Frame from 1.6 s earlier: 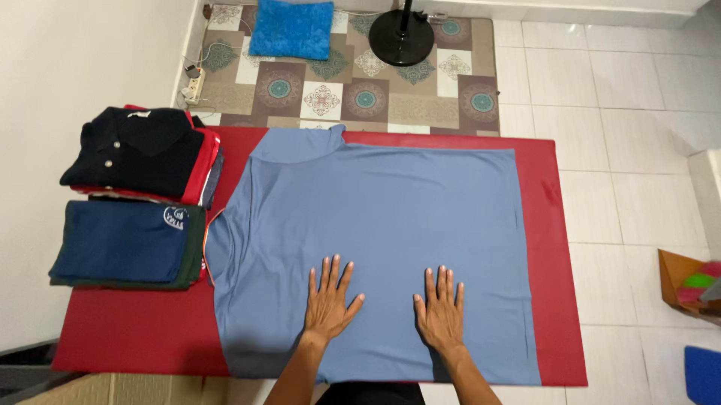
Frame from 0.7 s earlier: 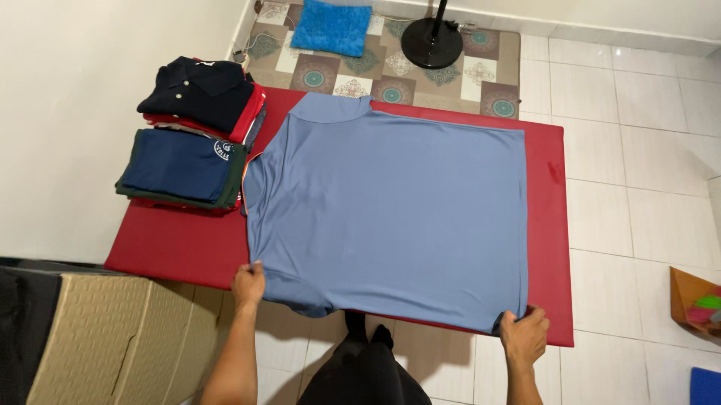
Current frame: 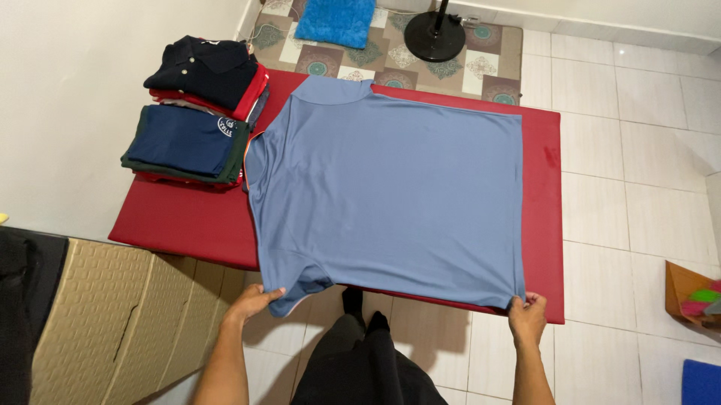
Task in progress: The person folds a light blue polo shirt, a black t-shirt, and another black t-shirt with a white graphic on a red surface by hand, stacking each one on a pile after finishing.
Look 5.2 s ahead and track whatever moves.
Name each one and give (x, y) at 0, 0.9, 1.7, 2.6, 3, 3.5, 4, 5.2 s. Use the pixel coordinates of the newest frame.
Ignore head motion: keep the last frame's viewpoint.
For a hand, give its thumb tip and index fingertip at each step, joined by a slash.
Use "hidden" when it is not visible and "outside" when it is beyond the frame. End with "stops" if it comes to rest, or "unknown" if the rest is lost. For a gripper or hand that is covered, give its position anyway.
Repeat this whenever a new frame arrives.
light blue polo shirt: (389, 200) (379, 169) (373, 161) (372, 158) (381, 166) (373, 167) stops
left hand: (286, 290)/(278, 293) (264, 166)/(263, 156) (274, 169)/(271, 159) (250, 169)/(243, 155) (244, 203)/(237, 196) (334, 206)/(326, 183) (347, 218)/(335, 185) (285, 207)/(264, 192)
right hand: (516, 296)/(529, 296) (504, 219)/(503, 225) (349, 180)/(346, 172) (328, 153)/(338, 139) (330, 158)/(329, 148) (366, 206)/(372, 183) (478, 202)/(484, 187) (448, 214)/(462, 195)

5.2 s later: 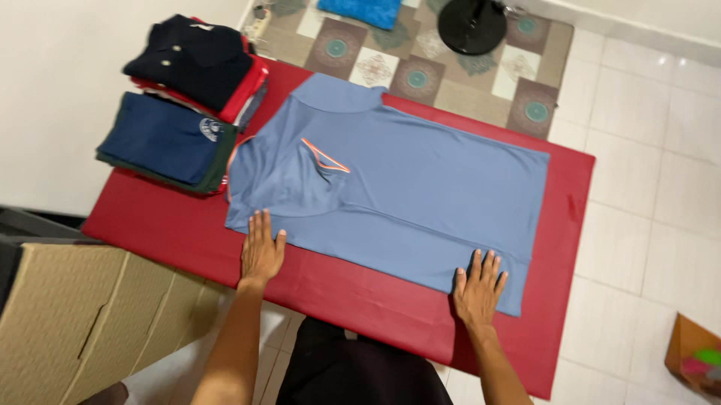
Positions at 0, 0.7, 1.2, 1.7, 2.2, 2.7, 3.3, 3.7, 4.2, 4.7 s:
light blue polo shirt: (389, 194) (389, 194) (385, 190) (389, 184) (379, 180) (371, 173) (371, 171) (362, 169) (362, 169) (371, 185)
left hand: (282, 231)/(262, 210) (282, 224)/(265, 192) (286, 196)/(277, 177) (298, 141)/(297, 133) (290, 162)/(288, 151) (297, 224)/(306, 212) (258, 230)/(261, 221) (282, 226)/(289, 201) (242, 233)/(258, 216) (234, 232)/(251, 220)
right hand: (460, 269)/(479, 249) (288, 194)/(289, 168) (320, 161)/(327, 136) (345, 170)/(350, 162) (351, 181)/(357, 180) (320, 201)/(329, 178) (345, 216)/(348, 196) (310, 210)/(326, 185) (458, 261)/(484, 251) (489, 299)/(507, 308)

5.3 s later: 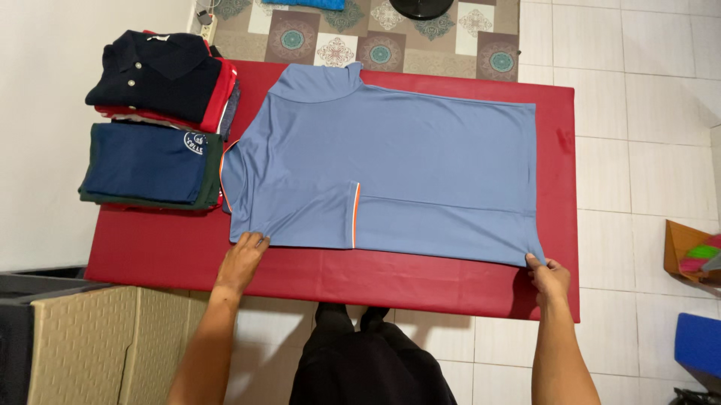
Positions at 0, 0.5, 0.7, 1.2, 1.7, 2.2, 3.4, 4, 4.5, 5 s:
light blue polo shirt: (383, 171) (390, 201) (391, 197) (391, 197) (391, 197) (391, 197) (387, 226) (385, 236) (388, 233) (383, 223)
left hand: (253, 255)/(266, 238) (277, 283)/(282, 265) (331, 253)/(335, 232) (361, 237)/(360, 209) (322, 241)/(317, 216) (328, 98)/(335, 90) (317, 193)/(331, 176) (317, 195)/(304, 186) (320, 206)/(313, 198) (308, 238)/(300, 217)
right hand: (529, 256)/(532, 261) (535, 285)/(549, 286) (515, 262)/(536, 248) (482, 250)/(501, 230) (490, 250)/(508, 232) (525, 142)/(527, 117) (535, 220)/(527, 212) (536, 254)/(529, 240) (433, 218)/(431, 206) (338, 235)/(334, 219)

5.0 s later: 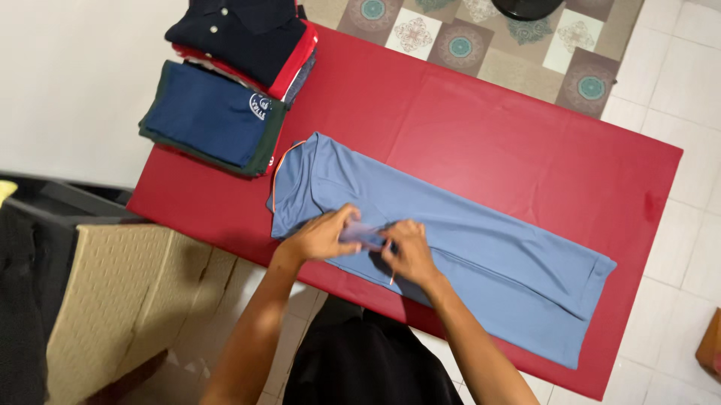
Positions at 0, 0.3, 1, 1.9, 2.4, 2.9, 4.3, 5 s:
light blue polo shirt: (434, 250) (454, 248) (441, 243) (441, 243) (441, 243) (436, 245) (436, 236) (436, 236)
left hand: (356, 245)/(353, 221) (345, 170)/(335, 165) (421, 208)/(421, 193) (457, 242)/(454, 200) (349, 178)/(337, 154) (324, 253)/(339, 244) (398, 194)/(404, 179) (456, 208)/(470, 197)
right hand: (384, 247)/(384, 230) (435, 253)/(434, 239) (571, 269)/(605, 263) (567, 267)/(600, 256) (558, 258)/(581, 241) (393, 266)/(390, 248) (402, 221)/(416, 197) (540, 296)/(577, 300)

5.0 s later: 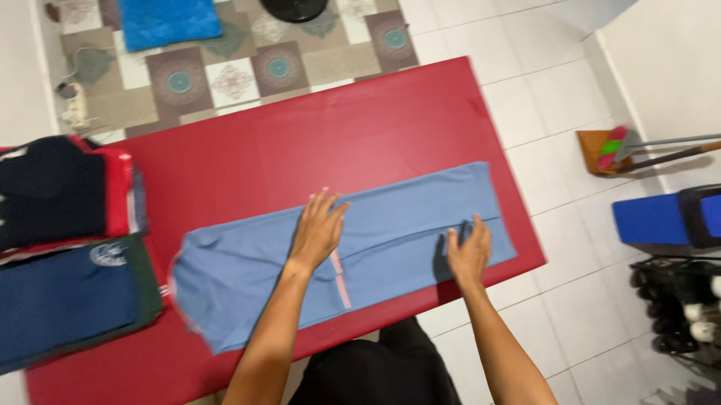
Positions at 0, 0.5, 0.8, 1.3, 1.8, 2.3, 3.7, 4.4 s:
light blue polo shirt: (344, 253) (326, 267) (334, 262) (338, 262) (291, 280) (284, 279) (292, 270) (355, 231)
left hand: (340, 217)/(344, 201) (469, 192)/(477, 187) (475, 188)/(476, 186) (441, 186)/(443, 178) (280, 249)/(276, 214) (208, 279)/(205, 236) (375, 218)/(361, 222) (416, 169)/(405, 169)
right hand: (450, 231)/(474, 214) (478, 222)/(499, 228) (484, 216)/(492, 228) (451, 221)/(458, 224) (281, 280)/(297, 277) (218, 333)/(221, 305) (362, 273)/(372, 266) (414, 235)/(424, 228)

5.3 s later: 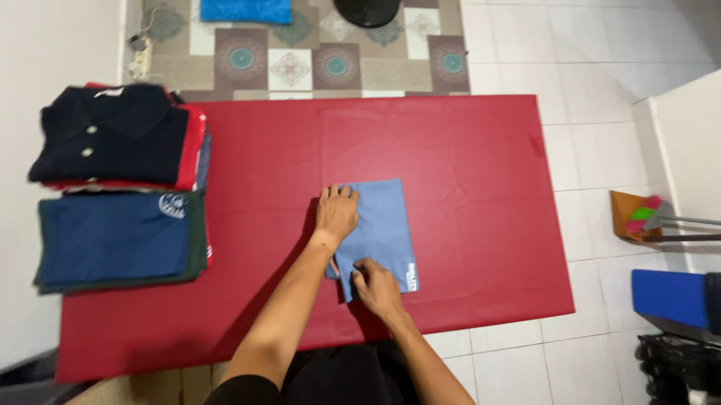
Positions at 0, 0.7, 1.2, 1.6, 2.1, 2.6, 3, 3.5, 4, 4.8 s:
light blue polo shirt: (372, 236) (376, 235) (410, 215) (398, 253) (396, 247) (400, 248) (400, 246) (396, 247) (387, 252) (142, 120)
left hand: (351, 211)/(353, 195) (372, 199)/(373, 186) (344, 221)/(358, 224) (344, 238)/(344, 227) (335, 216)/(333, 217) (380, 213)/(369, 199) (372, 200)/(365, 195) (358, 239)/(326, 235) (351, 244)/(341, 230) (65, 104)/(44, 63)
right hand: (358, 271)/(362, 260) (408, 261)/(413, 254) (458, 254)/(453, 245) (453, 259)/(450, 247) (444, 209)/(444, 208) (409, 206)/(414, 189) (418, 194)/(418, 193) (430, 230)/(454, 226) (421, 236)/(419, 227) (204, 116)/(218, 86)

